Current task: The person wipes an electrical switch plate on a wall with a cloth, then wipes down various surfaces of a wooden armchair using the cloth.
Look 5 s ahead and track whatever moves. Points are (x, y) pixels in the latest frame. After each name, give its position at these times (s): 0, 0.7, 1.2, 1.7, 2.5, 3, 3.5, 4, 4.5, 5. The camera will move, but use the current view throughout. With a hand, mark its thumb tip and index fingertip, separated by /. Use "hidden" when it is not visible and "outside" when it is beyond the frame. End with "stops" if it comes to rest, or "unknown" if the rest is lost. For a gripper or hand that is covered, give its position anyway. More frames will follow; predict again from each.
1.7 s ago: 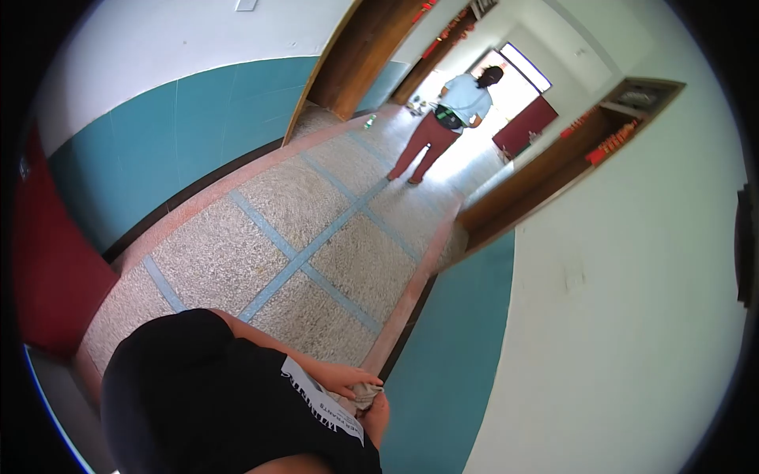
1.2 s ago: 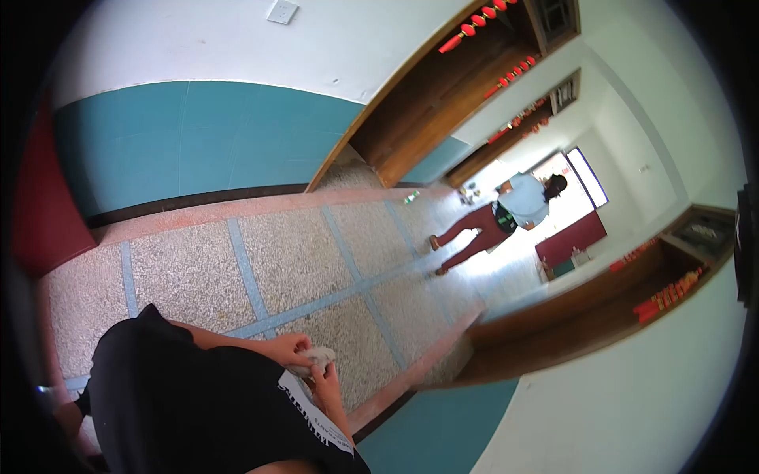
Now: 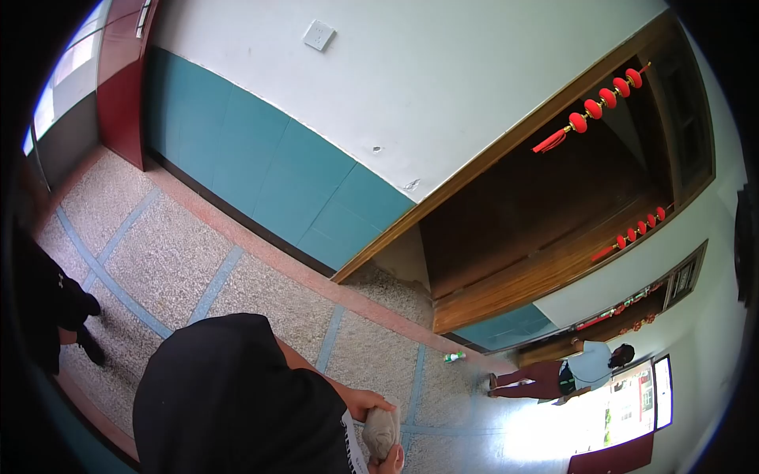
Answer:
grey cleaning cloth: (379, 431) (375, 349) (297, 189) (307, 24) (295, 58) (320, 40) (310, 19) (336, 25) (298, 46) (294, 66)
left hand: (399, 404)/(398, 417) (363, 321)/(360, 322) (293, 184)/(300, 189) (311, 30)/(309, 24) (293, 63)/(298, 57) (313, 44)/(318, 40) (316, 29)/(320, 27) (334, 37)/(343, 34) (300, 45)/(303, 39) (295, 67)/(299, 62)
right hand: (395, 443)/(394, 437) (381, 344)/(385, 338) (310, 185)/(306, 180) (348, 210)/(345, 210) (315, 187)/(313, 188) (311, 181)/(310, 182) (308, 184)/(307, 185) (308, 184)/(306, 184) (311, 185)/(310, 185) (306, 192)/(304, 193)

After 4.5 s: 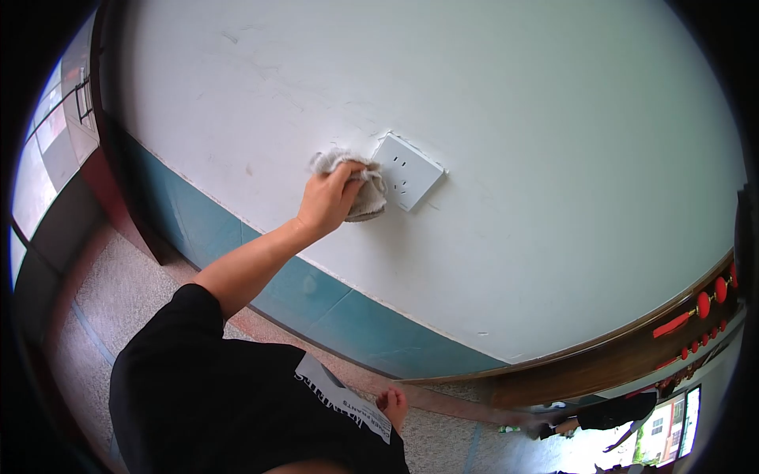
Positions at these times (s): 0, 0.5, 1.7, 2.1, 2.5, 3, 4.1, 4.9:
grey cleaning cloth: (358, 186) (353, 230) (364, 310) (357, 336) (400, 296) outside hidden (556, 473)
left hand: (361, 182)/(366, 167) (355, 230)/(363, 222) (371, 305)/(381, 299) (352, 310)/(361, 300) (334, 325)/(341, 321) (409, 395)/(412, 388) (531, 453)/(529, 451) (559, 472)/(558, 468)
right hand: (392, 387)/(390, 384) (386, 391)/(383, 389) (391, 378)/(391, 371) (367, 328)/(378, 311) (391, 307)/(400, 291) outside unknown

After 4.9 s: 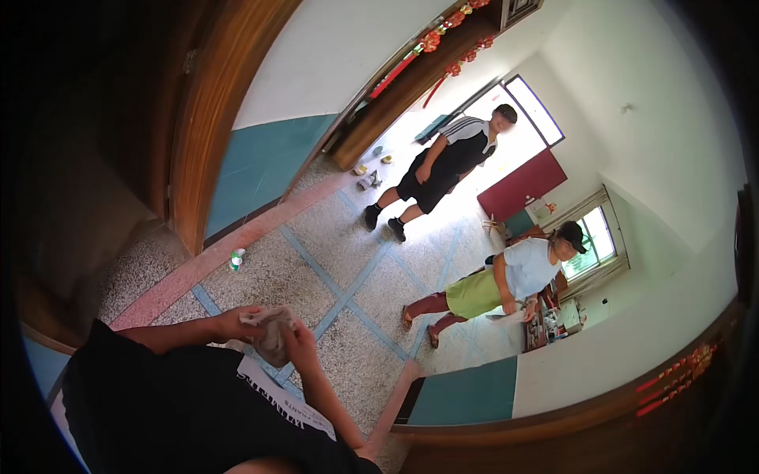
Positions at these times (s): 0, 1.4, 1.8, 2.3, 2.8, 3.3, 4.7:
grey cleaning cloth: (272, 333) (401, 205) (401, 181) (357, 195) (362, 137) (363, 74) (382, 143)
left hand: (267, 331)/(272, 316) (393, 177)/(388, 180) (387, 172)/(386, 181) (347, 194)/(342, 195) (357, 132)/(359, 126) (330, 107)/(327, 100) (381, 143)/(384, 149)
right hand: (285, 323)/(284, 309) (418, 206)/(410, 203) (406, 181)/(398, 179) (371, 186)/(369, 188) (376, 134)/(369, 134) (370, 62)/(371, 56) (386, 146)/(382, 145)

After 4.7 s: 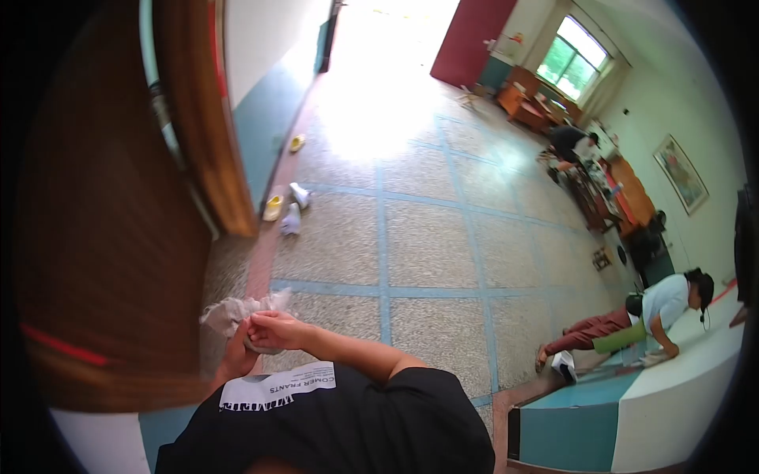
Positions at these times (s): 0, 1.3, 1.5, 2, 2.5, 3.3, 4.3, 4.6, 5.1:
grey cleaning cloth: (240, 314) (441, 168) (442, 164) (438, 123) (469, 124) (496, 109) (500, 93) (500, 96) (502, 88)
left hand: (238, 315)/(256, 318) (438, 160)/(443, 167) (444, 157)/(447, 165) (441, 118)/(441, 124) (474, 121)/(472, 125) (497, 106)/(497, 110) (500, 91)/(500, 94) (498, 92)/(499, 95) (500, 81)/(502, 85)
right hand: (251, 311)/(245, 319) (461, 191)/(455, 193) (448, 169)/(442, 168) (550, 121)/(558, 109) (561, 148)/(569, 141) (512, 204)/(514, 208) (519, 158)/(520, 160) (517, 157)/(517, 160) (504, 88)/(502, 87)

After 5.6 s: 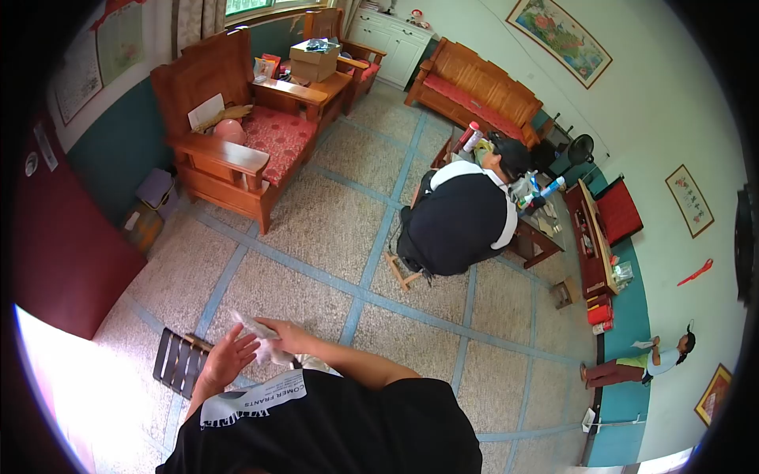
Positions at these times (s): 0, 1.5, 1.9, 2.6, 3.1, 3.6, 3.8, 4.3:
grey cleaning cloth: (263, 340) (341, 352) (247, 148) (243, 153) (245, 155) (246, 157) (247, 160) (252, 162)
folding stool with black straps: (185, 361) (184, 362) (182, 313) (189, 223) (189, 223) (189, 223) hidden hidden
left hand: (226, 331)/(242, 323) (209, 376)/(209, 377) (203, 323)/(202, 323) (240, 338)/(240, 338) (238, 259)/(238, 268) (208, 196)/(205, 203) (185, 197)/(184, 202) (196, 187)/(200, 185)
right hand: (268, 341)/(256, 314) (342, 351)/(338, 343) (250, 162)/(246, 151) (237, 169)/(236, 153) unknown

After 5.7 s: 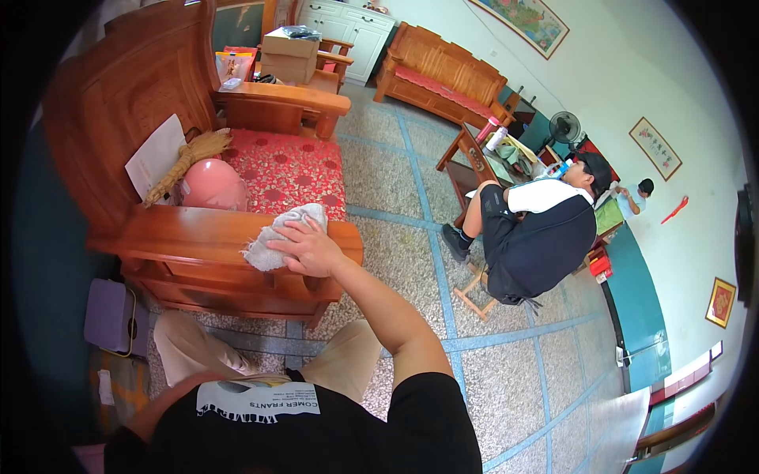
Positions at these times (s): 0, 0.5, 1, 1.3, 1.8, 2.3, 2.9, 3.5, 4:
grey cleaning cloth: (285, 236) (284, 233) (216, 226) (161, 218) (143, 209) (151, 212) (200, 213) (381, 253) (298, 243)
left hand: (216, 389)/(222, 382) (165, 238)/(166, 230) (107, 215)/(107, 206) (102, 216)/(100, 208) (103, 217)/(101, 209) (95, 222)/(94, 211) (111, 212)/(98, 205) stops
right hand: (287, 259)/(272, 241) (284, 253)/(271, 232) (217, 243)/(205, 223) (161, 229)/(153, 211) (136, 218)/(133, 206) (130, 239)/(126, 229) (187, 222)/(191, 207) (378, 236)/(385, 228) (286, 257)/(288, 232)

